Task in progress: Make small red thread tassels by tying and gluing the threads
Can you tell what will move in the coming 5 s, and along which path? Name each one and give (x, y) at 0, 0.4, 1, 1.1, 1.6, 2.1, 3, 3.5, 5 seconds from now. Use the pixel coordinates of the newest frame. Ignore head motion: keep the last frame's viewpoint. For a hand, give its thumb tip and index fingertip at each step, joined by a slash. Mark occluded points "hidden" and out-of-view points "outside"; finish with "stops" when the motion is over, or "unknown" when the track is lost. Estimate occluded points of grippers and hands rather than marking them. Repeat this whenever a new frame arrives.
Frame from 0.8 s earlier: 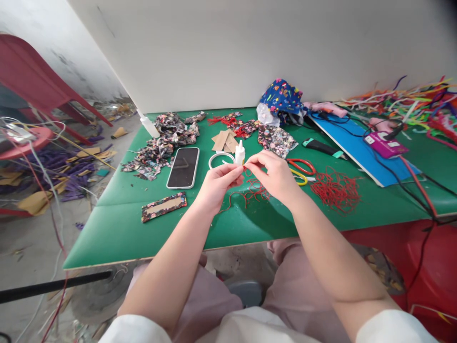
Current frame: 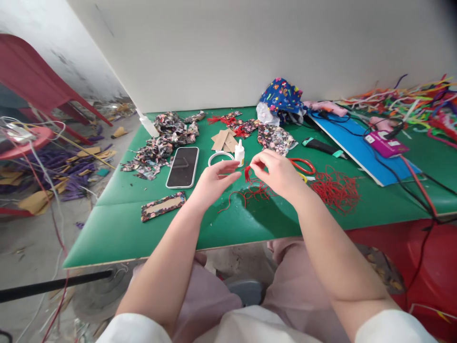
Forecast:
small red thread tassel: (248, 172) (245, 171) (244, 171) (245, 171) (242, 175) (248, 170) (238, 176) stops
left hand: (242, 174)/(242, 165) (246, 173)/(249, 171) (239, 177)/(243, 173) (237, 177)/(240, 175) (250, 181)/(250, 163) (247, 174)/(249, 171) (242, 167)/(242, 168) (237, 164)/(237, 165) (240, 169)/(241, 167)
right hand: (254, 165)/(254, 169) (248, 169)/(246, 173) (258, 166)/(255, 171) (260, 166)/(258, 169) (250, 173)/(250, 176) (253, 163)/(253, 164) (247, 170)/(244, 174) (247, 172)/(244, 176) (243, 172)/(242, 178)

